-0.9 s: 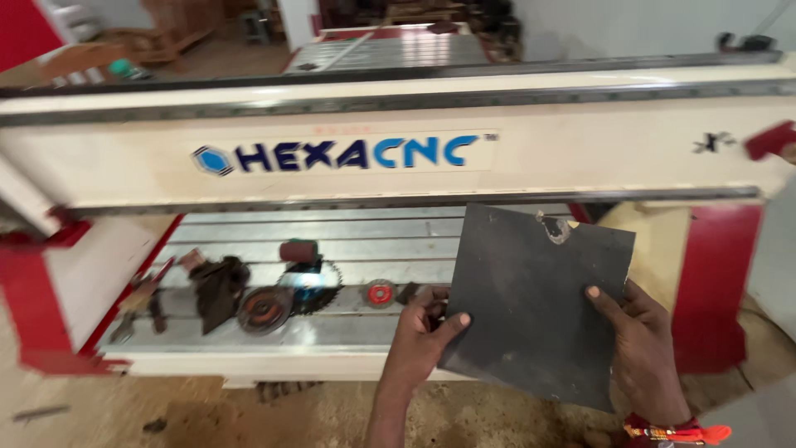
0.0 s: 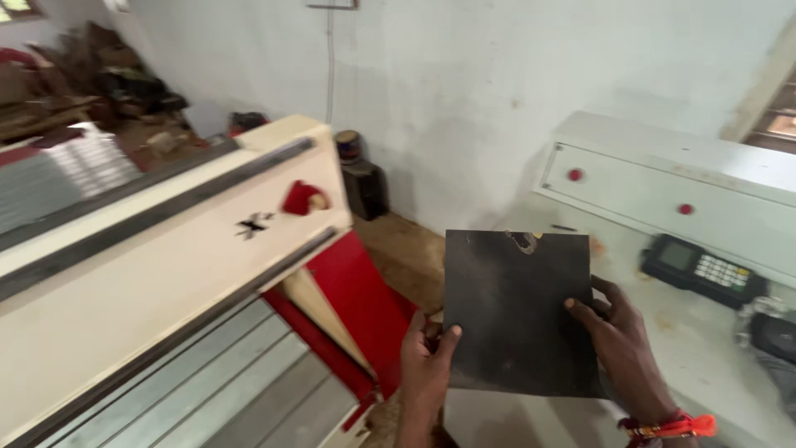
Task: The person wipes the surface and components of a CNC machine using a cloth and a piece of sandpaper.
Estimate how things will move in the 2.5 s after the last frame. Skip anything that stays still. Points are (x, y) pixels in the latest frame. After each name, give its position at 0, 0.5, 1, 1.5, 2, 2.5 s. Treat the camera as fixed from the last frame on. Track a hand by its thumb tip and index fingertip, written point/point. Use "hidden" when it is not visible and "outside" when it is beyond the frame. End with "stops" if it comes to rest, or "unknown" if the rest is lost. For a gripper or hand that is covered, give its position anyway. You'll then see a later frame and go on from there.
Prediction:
dark gray sandpaper sheet: (517, 314) (563, 282) (541, 306) (529, 302) (527, 311) (525, 311)
left hand: (458, 323)/(443, 309) (515, 255)/(515, 235) (505, 273)/(509, 245) (492, 267)/(493, 243) (495, 270)/(505, 249) (478, 249)/(495, 240)
right hand: (571, 302)/(581, 278) (606, 296)/(620, 286) (580, 331)/(591, 322) (567, 321)/(575, 319) (557, 324)/(579, 314) (548, 327)/(566, 320)

